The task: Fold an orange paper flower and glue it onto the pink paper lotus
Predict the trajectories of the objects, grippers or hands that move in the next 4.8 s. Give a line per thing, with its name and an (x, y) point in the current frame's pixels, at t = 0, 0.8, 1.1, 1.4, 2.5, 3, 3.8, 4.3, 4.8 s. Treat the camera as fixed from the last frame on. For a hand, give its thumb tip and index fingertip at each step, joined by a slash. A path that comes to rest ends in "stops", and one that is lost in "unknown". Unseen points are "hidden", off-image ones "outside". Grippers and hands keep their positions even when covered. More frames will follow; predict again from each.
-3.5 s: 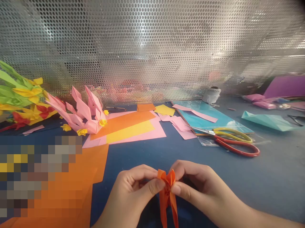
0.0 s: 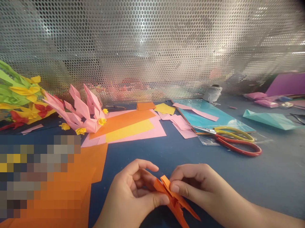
orange folded paper flower: (173, 199) (175, 199) (177, 201) (173, 195) (176, 195) (177, 206) (162, 176) (165, 191) (167, 185)
left hand: (168, 197)/(156, 172) (172, 193)/(159, 186) (169, 180)/(156, 187) (161, 172)/(149, 176) (177, 193)/(162, 182) (192, 206)/(174, 203) (167, 191)/(171, 175) (160, 198)/(161, 203) (175, 216)/(165, 193)
right hand: (167, 182)/(173, 199) (168, 185)/(179, 199) (168, 182)/(180, 196) (164, 189)/(170, 192) (175, 186)/(176, 194) (169, 205)/(176, 196) (170, 180)/(164, 177) (169, 210)/(168, 201) (173, 188)/(170, 190)

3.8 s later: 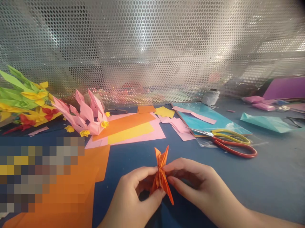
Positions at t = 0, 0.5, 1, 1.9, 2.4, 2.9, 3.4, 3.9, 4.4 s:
orange folded paper flower: (161, 175) (163, 188) (166, 182) (166, 174) (163, 180) (163, 182) (169, 190) (163, 177) (161, 179)
left hand: (166, 189)/(170, 174) (159, 195)/(160, 199) (172, 210)/(163, 190) (156, 169)/(150, 170) (161, 178)/(161, 177) (157, 173)/(165, 182) (163, 196)/(173, 179) (165, 182)/(160, 180) (162, 176)/(156, 181)
right hand: (168, 178)/(163, 176) (167, 205)/(166, 196) (170, 185)/(167, 187) (176, 161)/(165, 166) (171, 167)/(161, 173) (172, 170)/(166, 165) (171, 175)/(176, 172) (169, 197)/(162, 149) (168, 192)/(160, 170)

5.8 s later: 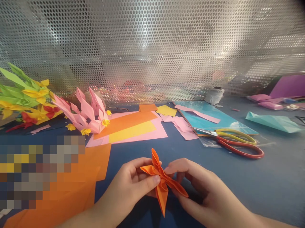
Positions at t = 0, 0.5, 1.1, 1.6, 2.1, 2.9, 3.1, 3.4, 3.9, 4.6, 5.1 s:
orange folded paper flower: (162, 180) (162, 185) (162, 186) (163, 187) (164, 195) (163, 190) (165, 191) (164, 188) (167, 185) (166, 197) (166, 192)
left hand: (164, 173)/(162, 164) (166, 180)/(163, 179) (165, 186)/(163, 180) (160, 186)/(161, 172) (164, 189)/(166, 176) (161, 186)/(159, 174) (164, 183)/(162, 180) (157, 170)/(155, 177) (161, 173)/(165, 177) (169, 194)/(162, 191) (162, 179)/(173, 183)
right hand: (186, 192)/(166, 176) (181, 195)/(165, 182) (179, 192)/(167, 185) (173, 184)/(172, 178) (176, 174)/(179, 174) (186, 201)/(171, 193) (188, 202)/(172, 196) (184, 199)/(171, 191) (179, 186)/(170, 182) (172, 193)/(169, 179) (170, 182)/(174, 169)

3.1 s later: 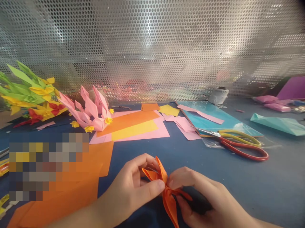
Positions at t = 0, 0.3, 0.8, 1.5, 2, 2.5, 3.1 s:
orange folded paper flower: (166, 189) (166, 186) (169, 183) (168, 194) (167, 189) (166, 191) (164, 216)
left hand: (166, 181)/(164, 177) (160, 168)/(157, 175) (163, 171)/(167, 175) (171, 191)/(164, 189) (164, 177)/(175, 181) (169, 185)/(159, 182) outside/(179, 219)
right hand: (189, 201)/(174, 194) (185, 198)/(173, 189) (180, 184)/(172, 180) (174, 191)/(171, 178) (172, 180)/(176, 168) (172, 181)/(172, 177) (182, 203)/(179, 221)

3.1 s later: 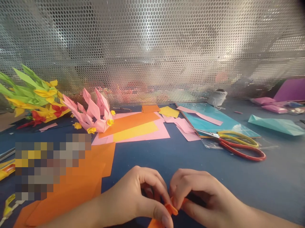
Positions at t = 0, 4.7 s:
orange folded paper flower: (166, 213) (63, 227)
yellow hot glue gun: (14, 165) (240, 123)
left hand: outside/(180, 215) outside/(100, 186)
right hand: (182, 201)/(180, 217) (255, 111)/(222, 121)

